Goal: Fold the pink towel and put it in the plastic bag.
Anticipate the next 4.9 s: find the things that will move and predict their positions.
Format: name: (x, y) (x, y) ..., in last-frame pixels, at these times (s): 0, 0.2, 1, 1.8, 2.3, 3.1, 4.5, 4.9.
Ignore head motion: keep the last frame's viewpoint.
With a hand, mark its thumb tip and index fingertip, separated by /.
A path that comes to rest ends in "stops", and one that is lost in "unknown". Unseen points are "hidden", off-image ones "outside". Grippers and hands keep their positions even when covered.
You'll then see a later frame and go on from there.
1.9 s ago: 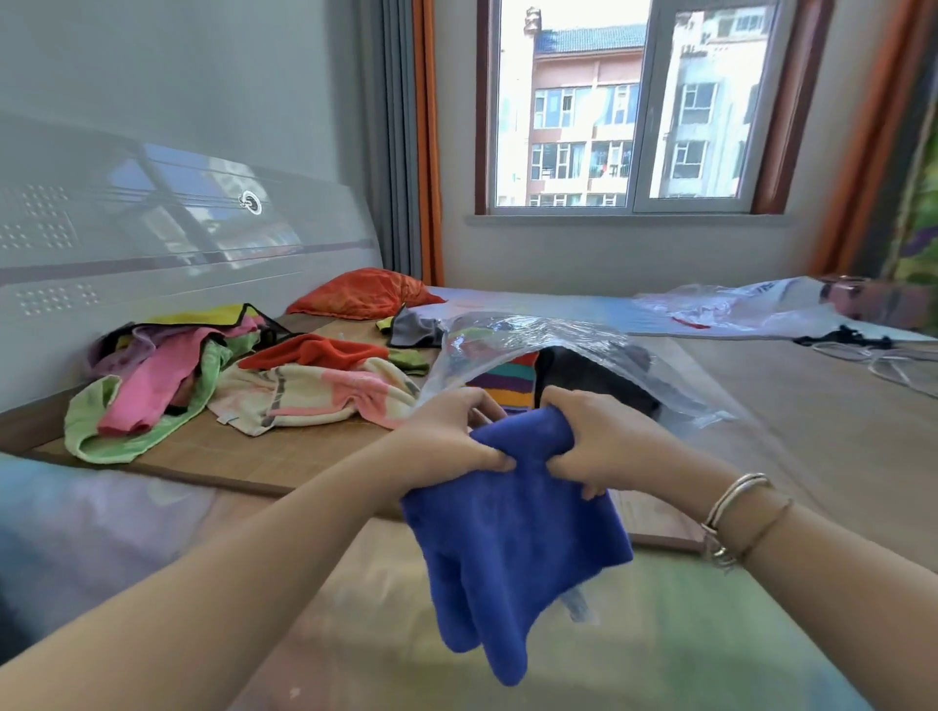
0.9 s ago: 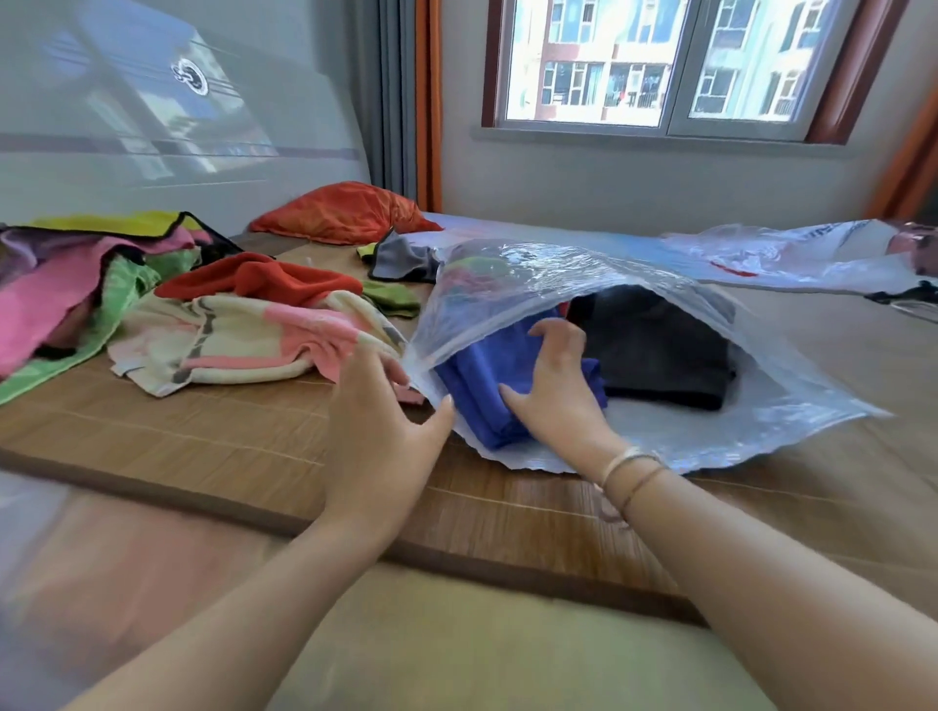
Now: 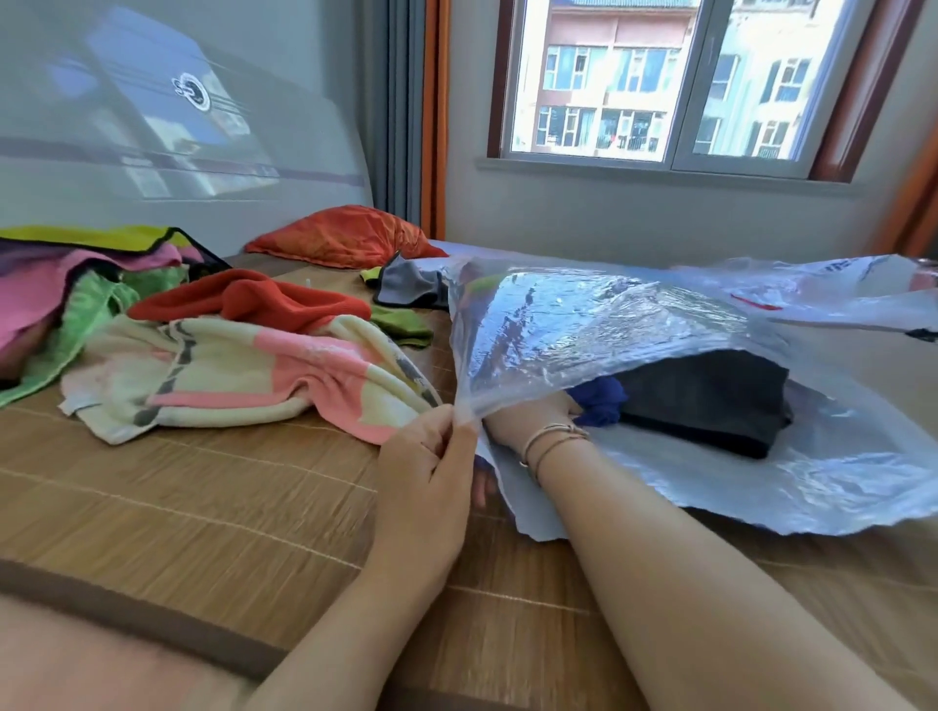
blue towel: (586, 393) (563, 392) stops
pink and cream towel: (249, 375) (249, 375) (221, 380) (107, 588) (86, 689) outside hidden hidden
left hand: (468, 401)/(468, 460) (470, 403)/(452, 457) (18, 578)/(39, 602) outside/(222, 575) outside (93, 650)/(40, 640) unknown
right hand: (507, 405)/(508, 388) (491, 428)/(503, 384) (315, 443)/(354, 441) outside outside (381, 626)/(399, 608) unknown

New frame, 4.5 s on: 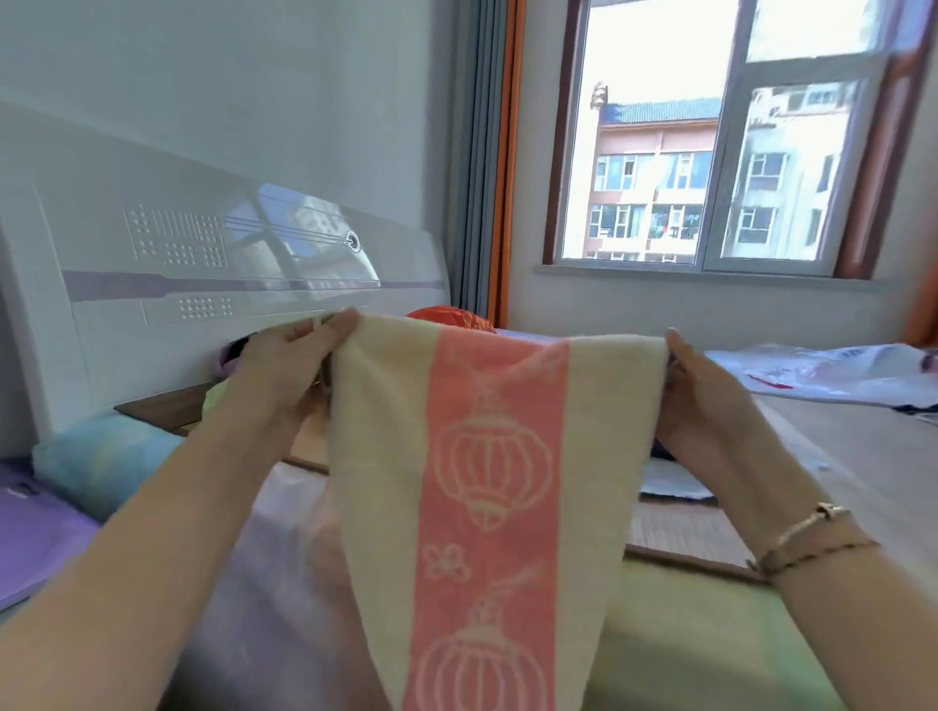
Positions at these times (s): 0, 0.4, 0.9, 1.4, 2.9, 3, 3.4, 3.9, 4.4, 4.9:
pink and cream towel: (491, 498) (581, 447) (543, 532) (544, 558) (535, 546) (537, 547) (526, 544) (526, 548) stops
left hand: (359, 315)/(363, 329) (392, 186)/(391, 207) (449, 427)/(442, 412) (636, 629)/(648, 596) (591, 555)/(601, 573) (594, 560)/(603, 578) (609, 512)/(603, 547) (635, 551)/(630, 544) (601, 542)/(621, 548) (621, 540)/(628, 556)
right hand: (658, 329)/(632, 348) (873, 192)/(832, 205) (658, 398)/(654, 399) (701, 531)/(715, 546) (621, 592)/(608, 562) (623, 598)/(618, 583) (629, 589)/(643, 589) (625, 530)/(639, 541) (632, 518)/(653, 527) (626, 526)/(640, 529)

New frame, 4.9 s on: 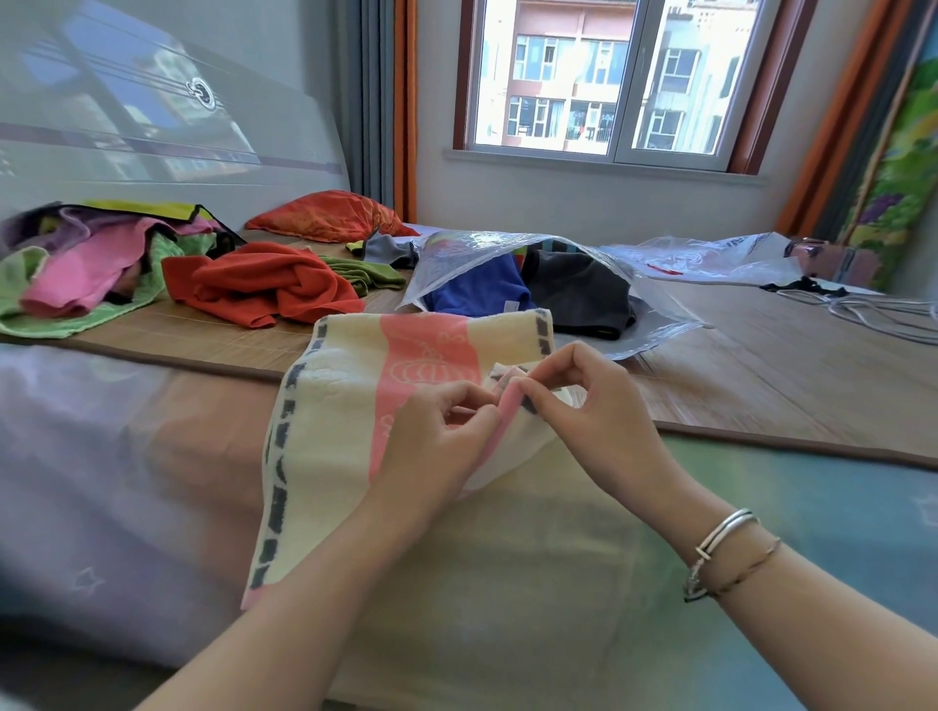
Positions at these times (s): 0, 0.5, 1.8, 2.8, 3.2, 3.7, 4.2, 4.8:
pink and cream towel: (396, 419) (391, 418) (232, 273) (124, 238) (183, 337) (226, 355) (196, 320) (287, 309)
left hand: (509, 395)/(516, 411) (512, 414)/(505, 419) (80, 149)/outside outside (48, 337)/(33, 346) (97, 339)/(43, 354) (105, 296)/(100, 299) (264, 292)/(268, 293)
right hand: (516, 382)/(531, 383) (514, 378)/(506, 369) (421, 166)/(426, 169) (360, 243)/(368, 247) (347, 285)/(356, 279) (340, 332)/(331, 308) (256, 325)/(263, 294) (336, 315)/(350, 324)

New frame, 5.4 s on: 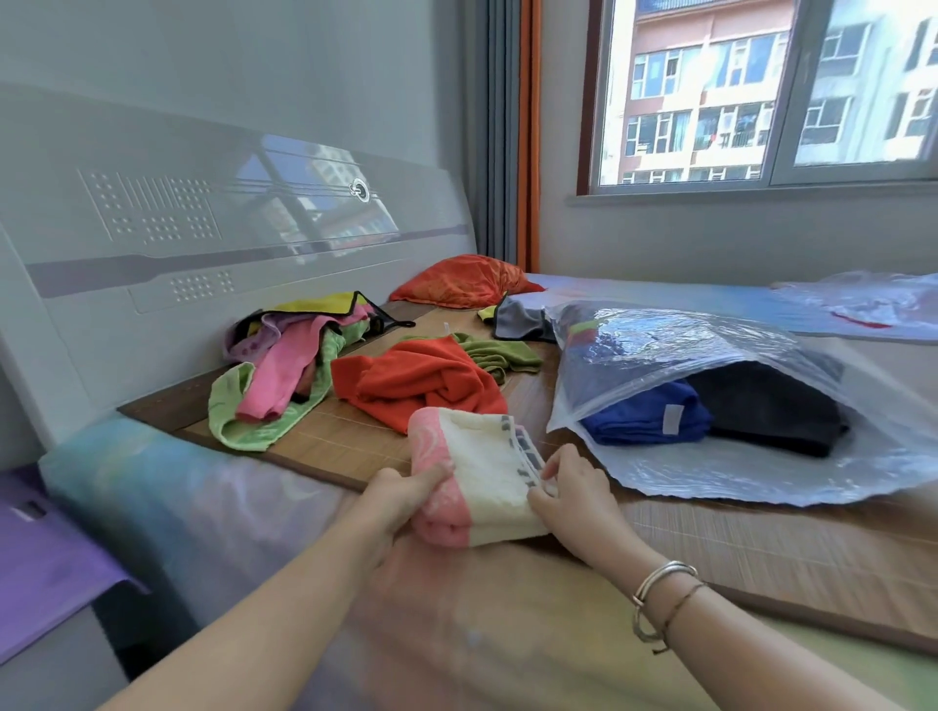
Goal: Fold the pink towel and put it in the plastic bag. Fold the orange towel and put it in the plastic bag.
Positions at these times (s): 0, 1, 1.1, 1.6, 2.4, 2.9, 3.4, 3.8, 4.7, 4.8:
pink and cream towel: (476, 478) (753, 495) (733, 481) (724, 404) (730, 386) (739, 398) stops
orange towel: (418, 380) (418, 380) (418, 380) (418, 380) (418, 380) (418, 380) (410, 387) (482, 480) (556, 561) (543, 554)
left hand: (459, 460)/(424, 484) (694, 398)/(696, 419) (683, 391)/(654, 381) (718, 467)/(698, 430) (708, 471)/(691, 447) (461, 492)/(483, 474) (389, 497)/(402, 478) (491, 552)/(466, 486) (491, 580)/(517, 563) (475, 530)/(454, 523)
right hand: (535, 483)/(542, 474) (781, 440)/(796, 421) (747, 430)/(761, 415) (756, 400)/(754, 376) (699, 429)/(697, 377) (531, 471)/(526, 473) (469, 430)/(469, 449) (575, 509)/(587, 575) (568, 554)/(577, 484) (570, 558)/(566, 504)

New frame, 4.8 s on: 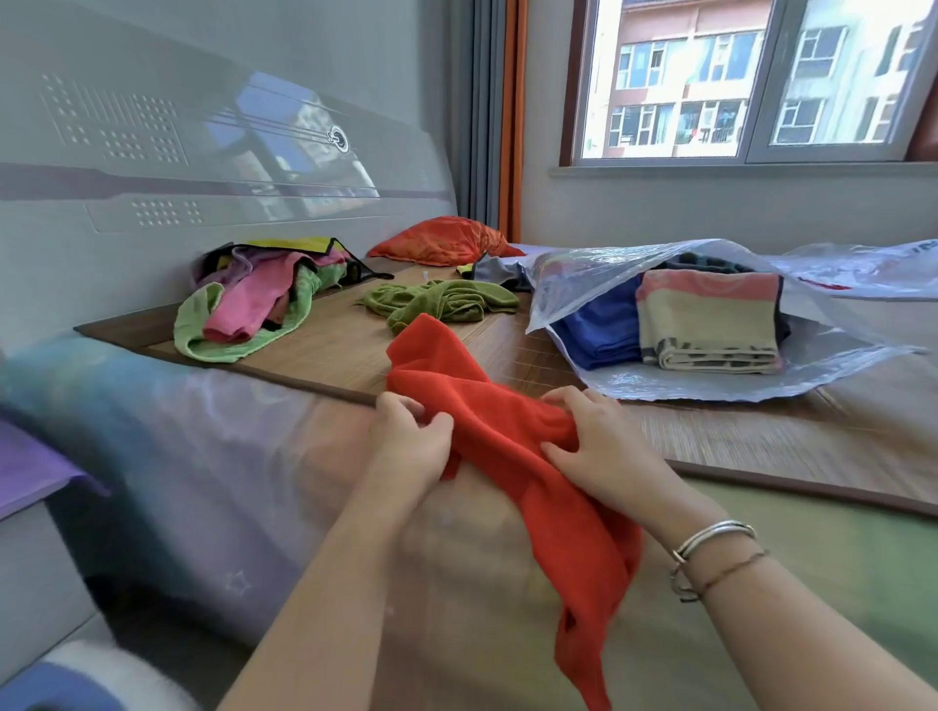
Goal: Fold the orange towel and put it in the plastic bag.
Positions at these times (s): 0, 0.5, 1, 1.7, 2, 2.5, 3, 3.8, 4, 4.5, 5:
orange towel: (516, 462) (526, 514) (533, 527) (467, 535) (478, 540) (472, 440) (474, 491) (452, 456) (475, 465) (465, 469) (454, 441)
left hand: (449, 413)/(428, 405) (471, 438)/(487, 412) (496, 417)/(524, 391) (442, 381)/(464, 396) (366, 350)/(387, 365) (201, 201)/(215, 291) (382, 398)/(324, 329) (610, 577)/(550, 459) (491, 441)/(478, 413) (491, 422)/(491, 436) (488, 382)/(496, 388)
right hand: (542, 442)/(539, 397) (551, 440)/(564, 489) (599, 546)/(647, 618) (561, 610)/(579, 625) (598, 447)/(594, 450) (779, 230)/(734, 246) (587, 397)/(556, 363) (570, 428)/(566, 440) (566, 421)/(554, 424) (562, 543)/(587, 530) (537, 428)/(566, 412)

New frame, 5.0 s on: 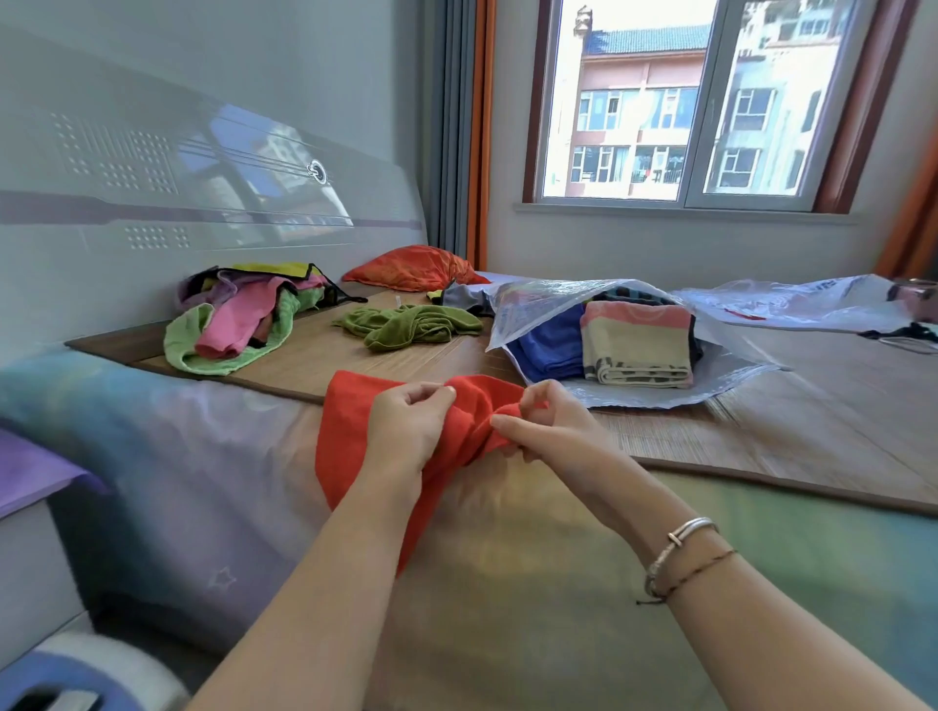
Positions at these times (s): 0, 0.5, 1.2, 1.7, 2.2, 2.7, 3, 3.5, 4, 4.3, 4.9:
orange towel: (425, 440) (428, 453) (416, 442) (438, 445) (433, 432) (432, 422) (460, 383) (482, 328) (376, 362) (381, 384) (403, 391)
left hand: (453, 386)/(459, 390) (479, 416)/(474, 400) (512, 433)/(488, 395) (473, 374)/(469, 378) (500, 385)/(499, 379) (518, 401)/(494, 382) (470, 337)/(465, 352) (327, 234)/(309, 261) (333, 295)/(296, 296) (309, 343)/(314, 329) (294, 386)/(253, 419)
right hand: (489, 418)/(510, 407) (503, 406)/(497, 394) (509, 392)/(505, 395) (518, 425)/(487, 433) (513, 396)/(518, 380) (515, 371)/(527, 363) (503, 305)/(516, 294) (491, 90)/(505, 78) (496, 217)/(481, 207) (479, 243)/(470, 240) (465, 247)/(457, 244)

